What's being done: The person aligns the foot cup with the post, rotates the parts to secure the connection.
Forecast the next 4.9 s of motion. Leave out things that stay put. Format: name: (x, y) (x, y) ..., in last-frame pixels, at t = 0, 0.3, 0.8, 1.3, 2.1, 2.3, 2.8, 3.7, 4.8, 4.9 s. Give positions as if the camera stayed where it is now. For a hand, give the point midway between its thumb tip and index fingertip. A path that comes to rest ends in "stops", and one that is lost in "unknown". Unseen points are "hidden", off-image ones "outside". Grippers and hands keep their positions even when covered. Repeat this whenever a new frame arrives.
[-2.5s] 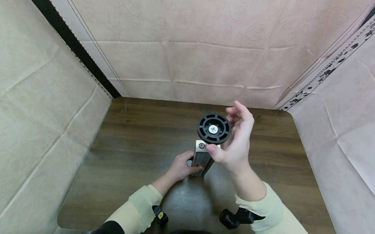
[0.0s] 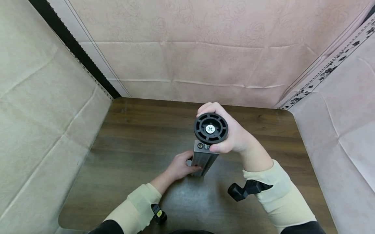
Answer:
right hand: (204, 132) (203, 129) (204, 125) (206, 124) (215, 115) (210, 119) (206, 125) stops

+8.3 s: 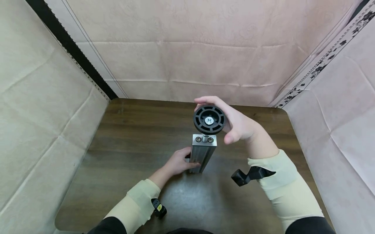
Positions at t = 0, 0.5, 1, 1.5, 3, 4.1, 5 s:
right hand: (207, 118) (206, 117) (205, 124) (204, 125) (204, 123) (204, 119) (213, 115)

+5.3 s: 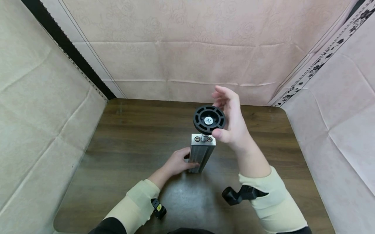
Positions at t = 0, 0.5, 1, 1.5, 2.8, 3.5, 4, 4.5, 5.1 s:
right hand: (213, 107) (207, 109) (204, 114) (206, 122) (203, 120) (203, 114) (206, 117) (208, 117) (218, 102)

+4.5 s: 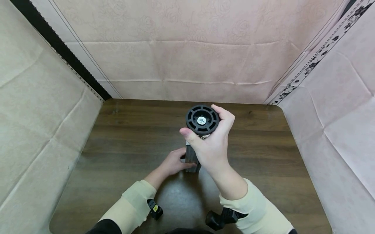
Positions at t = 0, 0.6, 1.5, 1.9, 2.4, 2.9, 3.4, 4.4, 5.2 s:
right hand: (199, 118) (208, 103) (198, 121) (197, 124) (197, 125) (197, 125) (196, 124) (195, 118) (197, 117)

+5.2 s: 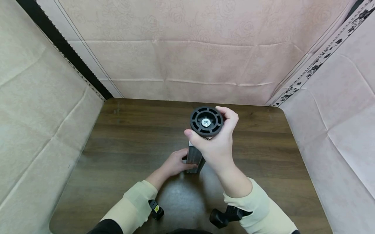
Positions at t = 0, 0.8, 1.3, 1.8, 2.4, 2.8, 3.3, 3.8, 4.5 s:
right hand: (201, 118) (210, 113) (204, 117) (202, 125) (201, 128) (200, 127) (198, 124) (197, 120) (199, 118)

